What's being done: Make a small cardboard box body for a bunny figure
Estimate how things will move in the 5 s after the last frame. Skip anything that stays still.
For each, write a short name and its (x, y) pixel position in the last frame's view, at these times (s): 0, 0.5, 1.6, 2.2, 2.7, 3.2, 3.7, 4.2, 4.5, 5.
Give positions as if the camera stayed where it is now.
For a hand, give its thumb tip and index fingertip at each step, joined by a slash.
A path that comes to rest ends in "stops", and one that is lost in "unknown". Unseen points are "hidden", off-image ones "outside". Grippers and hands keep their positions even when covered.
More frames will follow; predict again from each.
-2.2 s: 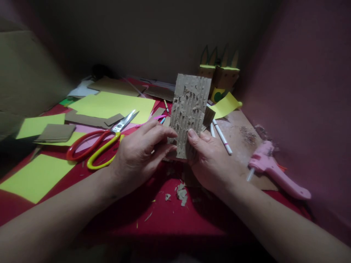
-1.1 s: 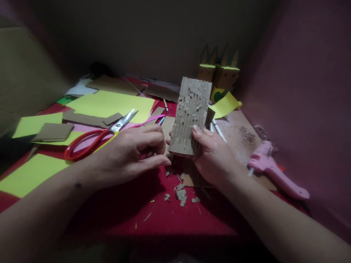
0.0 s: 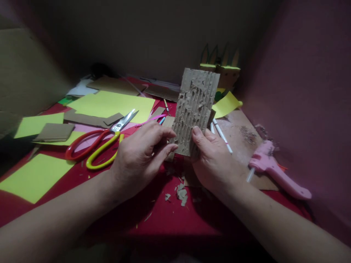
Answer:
roughly peeled corrugated cardboard strip: (195, 113) (196, 113) (191, 113) (180, 115) (187, 120) (169, 127) (166, 135) (168, 133) (166, 134) (178, 155)
left hand: (173, 142)/(174, 141) (170, 157)/(172, 165) (172, 144)/(171, 151) (182, 150)/(185, 155) (171, 170)/(171, 185) (181, 139)/(176, 126) (164, 129)/(165, 133) (167, 133)/(170, 131) (135, 95)/(133, 108) (176, 124)/(170, 141)
right hand: (190, 126)/(181, 125) (194, 120)/(188, 126) (184, 132)/(184, 127) (179, 135)/(187, 145) (184, 131)/(179, 129) (169, 141)/(162, 147) (163, 151)/(158, 146) (168, 147)/(160, 142) (169, 149)/(161, 146) (173, 140)/(170, 135)

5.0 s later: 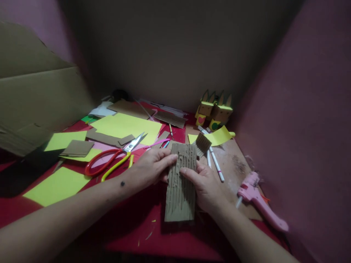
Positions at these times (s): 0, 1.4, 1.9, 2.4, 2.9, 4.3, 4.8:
roughly peeled corrugated cardboard strip: (182, 181) (186, 194) (186, 199) (183, 198) (181, 199) (186, 202) (184, 199)
left hand: (182, 156)/(176, 169) (170, 156)/(171, 159) (173, 162)/(171, 164) (173, 163)/(170, 165) (172, 163)/(178, 164) (176, 162)/(167, 169) (180, 169)/(170, 178)
right hand: (179, 168)/(176, 162) (179, 181)/(176, 165) (178, 176)/(175, 167) (178, 175)/(172, 169) (174, 176)/(172, 175) (177, 176)/(172, 169) (178, 171)/(174, 165)

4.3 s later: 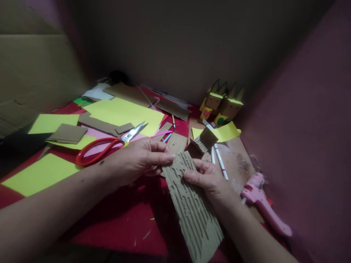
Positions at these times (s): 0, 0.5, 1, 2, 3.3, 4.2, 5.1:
roughly peeled corrugated cardboard strip: (191, 205) (188, 201) (184, 193) (174, 203) (171, 189) (179, 164) (183, 157)
left hand: (181, 159)/(170, 165) (185, 167)/(173, 175) (187, 180)/(184, 179) (180, 183)/(174, 192) (183, 153)/(187, 149) (183, 149)/(175, 159) (182, 169)/(184, 163)
right hand: (183, 174)/(175, 165) (183, 169)/(178, 162) (185, 163)/(190, 153) (186, 169)/(183, 171) (179, 169)/(176, 159) (172, 183)/(170, 172) (178, 172)/(174, 162)

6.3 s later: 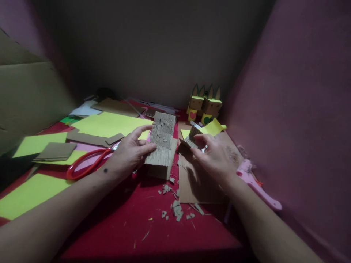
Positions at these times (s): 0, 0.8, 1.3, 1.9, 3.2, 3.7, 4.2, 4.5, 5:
roughly peeled corrugated cardboard strip: (161, 143) (157, 134) (161, 135) (164, 141) (172, 148) (172, 150) (172, 151) (174, 149) (175, 149)
bent corrugated cardboard strip: (192, 139) (177, 136) (179, 140) (178, 146) hidden hidden hidden hidden hidden
left hand: (162, 144)/(156, 127) (161, 143)/(153, 147) (167, 146)/(165, 141) (167, 149)/(164, 140) (173, 158)/(175, 153) (172, 160)/(172, 159) (172, 161)/(169, 161) (173, 157)/(172, 158) (171, 159)/(167, 163)
right hand: (194, 146)/(192, 140) (185, 156)/(177, 158) (185, 159)/(179, 160) (186, 145)/(186, 141) (177, 160)/(169, 156) (177, 164)/(167, 157) (176, 165)/(167, 159) (176, 164)/(168, 157) (177, 164)/(166, 157)

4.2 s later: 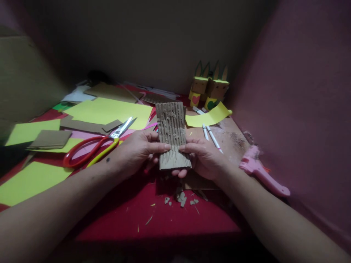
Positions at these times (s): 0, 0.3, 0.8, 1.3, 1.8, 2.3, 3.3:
roughly peeled corrugated cardboard strip: (172, 137) (175, 135) (176, 135) (174, 137) (175, 138) (173, 142) (179, 157)
left hand: (173, 147)/(170, 148) (174, 143)/(173, 145) (172, 146)/(167, 150) (170, 148)/(167, 150) (171, 148)/(172, 149) (173, 145)/(173, 132) (159, 149)/(169, 149)
right hand: (177, 151)/(168, 146) (178, 151)/(169, 143) (178, 151)/(166, 143) (179, 151)/(168, 146) (178, 152)/(166, 144) (176, 154)/(165, 146) (182, 159)/(167, 150)

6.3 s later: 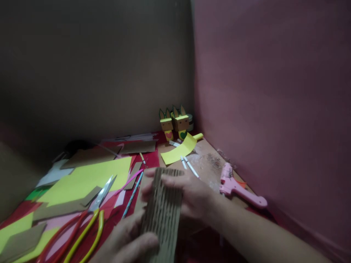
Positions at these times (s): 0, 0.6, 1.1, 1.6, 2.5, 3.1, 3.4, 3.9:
roughly peeled corrugated cardboard strip: (163, 216) (165, 200) (165, 202) (166, 194) (169, 188) (168, 182) (164, 185) (159, 197)
left hand: (160, 231)/(164, 229) (156, 226)/(159, 211) (156, 235)/(159, 212) (160, 226)/(163, 207) (156, 209)/(160, 198) (160, 209)/(161, 204) (167, 215)/(163, 224) (161, 210)/(156, 218)
right hand: (160, 176)/(148, 173) (168, 170)/(160, 167) (169, 171)/(158, 168) (169, 168)/(157, 167) (163, 183)/(154, 182) (163, 181)/(158, 174) (160, 174)/(152, 168) (158, 197)/(131, 187)

